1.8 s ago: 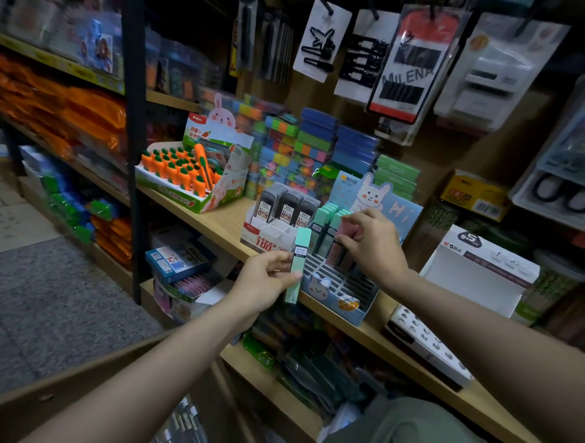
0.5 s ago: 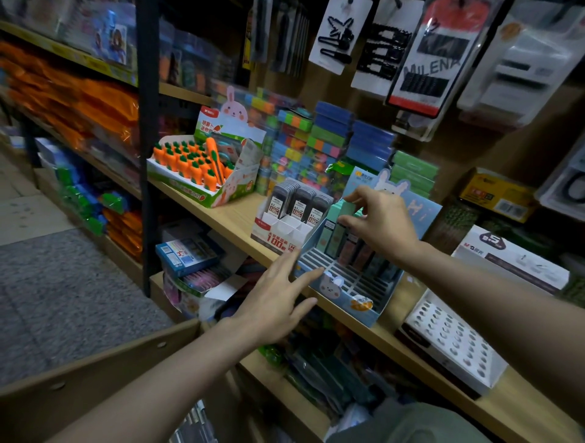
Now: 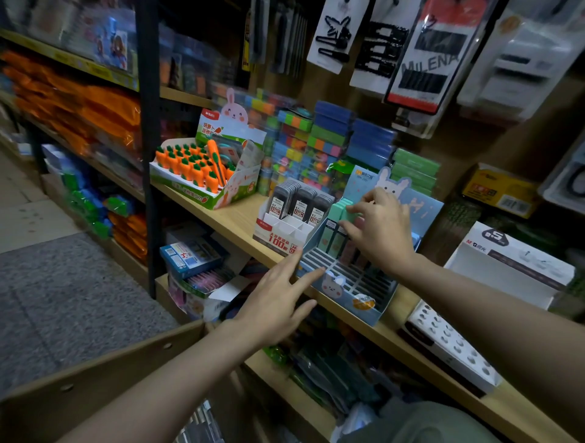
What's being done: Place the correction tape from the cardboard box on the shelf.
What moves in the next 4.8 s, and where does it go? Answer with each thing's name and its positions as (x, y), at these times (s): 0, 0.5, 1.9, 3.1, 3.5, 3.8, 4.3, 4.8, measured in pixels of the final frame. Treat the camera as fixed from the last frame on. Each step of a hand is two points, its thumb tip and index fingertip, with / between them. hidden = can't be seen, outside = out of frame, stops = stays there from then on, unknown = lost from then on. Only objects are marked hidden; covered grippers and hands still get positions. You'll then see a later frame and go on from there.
gray case with white label: hidden hidden outside outside outside (184, 425) (241, 324) (323, 217)
pair of gray labeled cases: hidden hidden outside outside outside outside (200, 327) (239, 251)
left hand: (316, 298)/(323, 262) (260, 327)/(261, 325) outside outside outside outside/(128, 440) (202, 348)/(201, 279) (248, 262)/(236, 206)
right hand: (343, 218)/(350, 208) (270, 284)/(267, 273) outside outside/(174, 437) outside/(177, 430) (181, 430)/(181, 384) (235, 318)/(253, 287) (323, 208)/(345, 186)

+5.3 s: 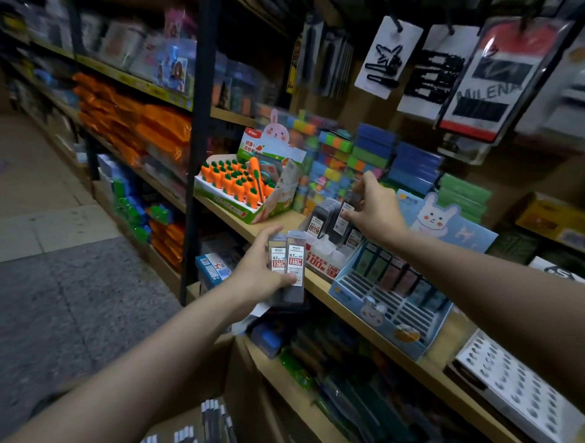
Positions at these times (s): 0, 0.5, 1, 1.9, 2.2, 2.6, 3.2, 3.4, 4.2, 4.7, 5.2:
gray case with white label: (346, 216) (335, 228) hidden hidden hidden hidden hidden hidden hidden hidden hidden
pair of gray labeled cases: (287, 265) (287, 264) (303, 261) (343, 221) (336, 230) (335, 233) (335, 227) stops
left hand: (295, 279)/(283, 227) (290, 274)/(291, 245) (301, 269)/(307, 239) (316, 274)/(317, 236) (317, 267)/(320, 230) (313, 277)/(322, 235) (200, 360)/(208, 355) outside outside outside outside
right hand: (340, 212)/(355, 191) (335, 224)/(346, 210) (310, 223)/(304, 211) (347, 194)/(353, 187) (337, 210)/(341, 201) (334, 216)/(339, 210) (238, 374)/(232, 374) outside outside outside outside

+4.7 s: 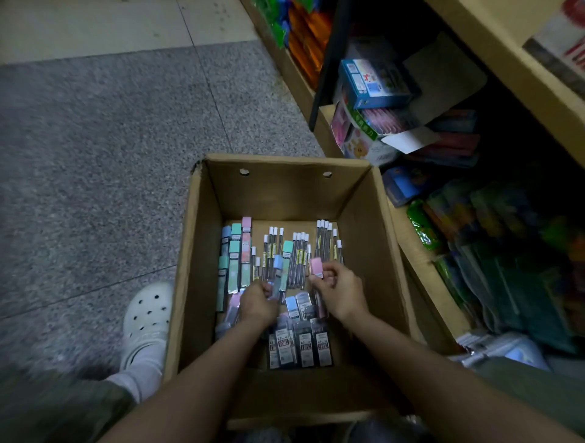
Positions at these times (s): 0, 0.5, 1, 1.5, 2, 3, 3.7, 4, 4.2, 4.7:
light blue slim case: (277, 276) (295, 294) (278, 291) (278, 275) (439, 134) outside outside outside outside outside
pink slim case: (318, 285) (308, 304) (289, 302) (290, 284) (440, 158) outside outside outside outside hidden
gray case with white label: (323, 344) (323, 344) (321, 344) (323, 299) (516, 180) outside outside outside stops
left hand: (276, 296)/(273, 291) (299, 313)/(300, 300) (283, 314)/(280, 303) (285, 296)/(285, 284) (408, 179)/(418, 154) outside (576, 72)/outside outside outside outside
right hand: (311, 277)/(315, 269) (305, 292)/(307, 285) (310, 339)/(321, 314) (326, 285)/(321, 277) (546, 143)/(575, 117) outside outside outside outside unknown

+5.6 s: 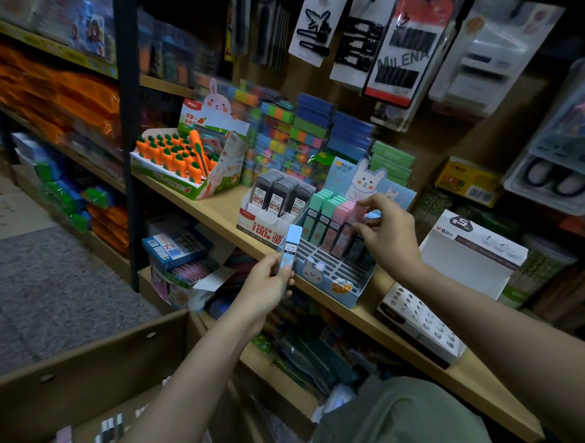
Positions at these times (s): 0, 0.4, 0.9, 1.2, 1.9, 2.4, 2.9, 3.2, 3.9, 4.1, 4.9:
light blue slim case: (289, 252) (294, 259) (307, 252) (332, 249) (377, 244) (374, 246) (362, 254) hidden hidden hidden hidden
left hand: (288, 261)/(297, 253) (295, 266)/(297, 252) (305, 263)/(307, 248) (326, 263)/(330, 251) (331, 305)/(336, 272) (331, 305)/(336, 272) (294, 317)/(298, 292) (163, 409)/(158, 382) outside outside outside
right hand: (354, 225)/(357, 207) (351, 231)/(354, 214) (349, 221)/(352, 195) (328, 244)/(339, 221) (379, 229)/(388, 219) (375, 239)/(384, 225) (356, 261)/(351, 237) (213, 411)/(196, 396) outside outside outside

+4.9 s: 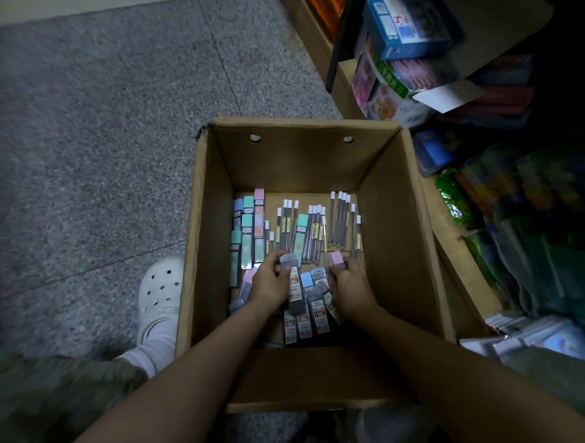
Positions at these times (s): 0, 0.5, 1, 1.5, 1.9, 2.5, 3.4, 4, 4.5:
gray case with white label: (292, 284) (304, 258) (492, 118) outside outside outside outside hidden outside
pink slim case: (339, 267) (341, 258) (553, 133) hidden hidden outside outside stops
left hand: (287, 264)/(289, 251) (308, 250)/(299, 230) (490, 131)/(526, 36) outside outside outside outside outside outside
right hand: (332, 279)/(329, 267) (343, 262)/(347, 239) outside unknown

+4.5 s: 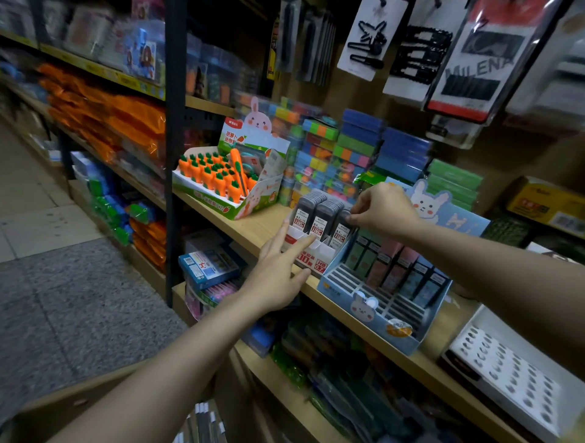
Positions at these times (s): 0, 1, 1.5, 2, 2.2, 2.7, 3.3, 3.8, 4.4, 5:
mint green slim case: outside outside outside outside outside outside outside outside (233, 395) (303, 291)
gray case with white label: hidden outside outside outside outside outside outside outside (277, 381) (368, 225)
left hand: (310, 267)/(316, 231) outside outside outside outside outside outside outside (236, 387)/(245, 324) (298, 282)/(303, 237)
right hand: (348, 216)/(355, 218) outside/(198, 442) outside outside outside outside outside outside (275, 353)/(277, 330) (369, 209)/(383, 192)

